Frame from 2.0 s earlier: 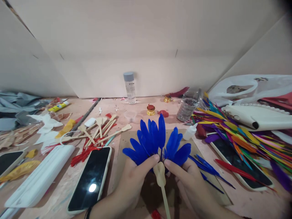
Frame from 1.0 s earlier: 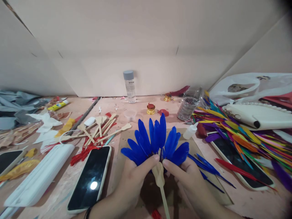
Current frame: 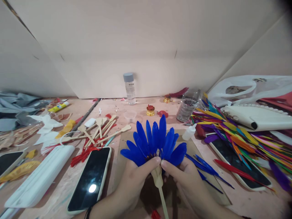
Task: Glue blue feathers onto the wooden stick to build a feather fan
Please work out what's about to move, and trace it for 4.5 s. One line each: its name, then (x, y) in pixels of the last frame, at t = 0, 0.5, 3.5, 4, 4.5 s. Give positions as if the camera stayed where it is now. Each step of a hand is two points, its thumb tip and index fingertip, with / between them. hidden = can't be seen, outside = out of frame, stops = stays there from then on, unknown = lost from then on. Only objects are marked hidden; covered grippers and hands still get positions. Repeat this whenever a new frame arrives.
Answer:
blue feather fan with wooden handle: (156, 156) (161, 146) (154, 135) stops
left hand: (161, 155)/(159, 146) (160, 151)/(161, 153) (161, 149)/(158, 150) stops
right hand: (160, 160)/(159, 160) (167, 148)/(162, 148) unknown

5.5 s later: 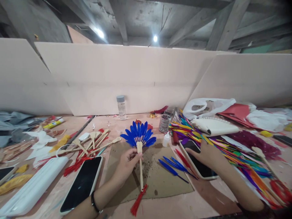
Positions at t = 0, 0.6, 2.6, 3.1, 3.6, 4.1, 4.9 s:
left hand: (143, 152)/(142, 156) (143, 152)/(142, 154) (145, 157)/(144, 163) unknown
right hand: (188, 146)/(200, 143) (206, 152)/(200, 153) (207, 162)/(202, 158) (209, 166)/(201, 158) (209, 166)/(198, 159) (213, 168)/(203, 166) (219, 165)/(209, 162)

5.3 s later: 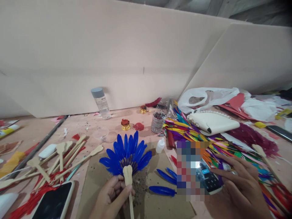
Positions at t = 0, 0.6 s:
right hand: (222, 177)/(209, 171) (216, 172)/(208, 173)

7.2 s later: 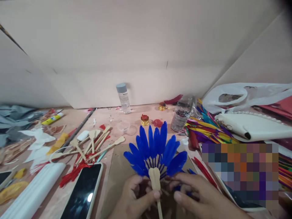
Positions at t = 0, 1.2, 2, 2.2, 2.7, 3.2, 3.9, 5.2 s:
blue feather fan with wooden handle: (154, 162) (165, 166) (164, 173) (161, 173) stops
left hand: (160, 190)/(158, 184) (137, 166)/(138, 176) (166, 188)/(163, 184) (167, 187)/(162, 180) (168, 191)/(164, 185) (167, 190)/(164, 186) (168, 190)/(166, 189) (166, 188)/(164, 180)
right hand: (172, 193)/(164, 184) (163, 182)/(167, 177) (167, 192)/(164, 185) (166, 190)/(166, 183) (166, 184)/(167, 182) (166, 185)/(165, 191) (164, 184)/(169, 195) (167, 185)/(168, 190)

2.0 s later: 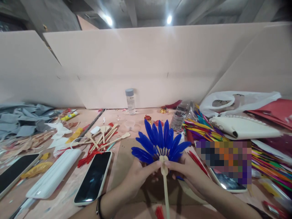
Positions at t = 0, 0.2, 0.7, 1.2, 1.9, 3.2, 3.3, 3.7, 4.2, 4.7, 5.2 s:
right hand: (163, 161)/(162, 163) (163, 161)/(163, 162) (163, 159)/(164, 163) (163, 162)/(163, 170) (162, 161)/(165, 172) (164, 163)/(165, 169) (164, 163)/(165, 170) (162, 162)/(164, 172) (163, 163)/(164, 171) (162, 163)/(164, 172) (163, 164)/(166, 169)

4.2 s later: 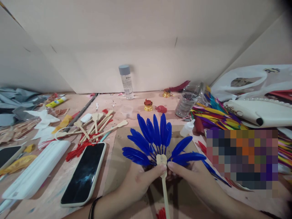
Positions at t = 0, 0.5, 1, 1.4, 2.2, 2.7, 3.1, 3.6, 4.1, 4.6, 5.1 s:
left hand: (167, 163)/(165, 160) (167, 164)/(165, 158) (167, 163)/(165, 159) (169, 165)/(168, 166) (168, 165)/(166, 157) (170, 167)/(167, 161) (169, 167)/(165, 164) (167, 165)/(163, 160) (167, 164)/(164, 161) (167, 164)/(164, 161) (163, 157)/(160, 171)
right hand: (166, 161)/(167, 169) (166, 160)/(167, 170) (168, 161)/(170, 166) (167, 158)/(170, 166) (170, 155)/(166, 152) (167, 153)/(164, 154) (166, 153)/(164, 153) (170, 155)/(164, 155) (170, 154)/(167, 157) (170, 155)/(166, 155) (170, 154)/(166, 158)

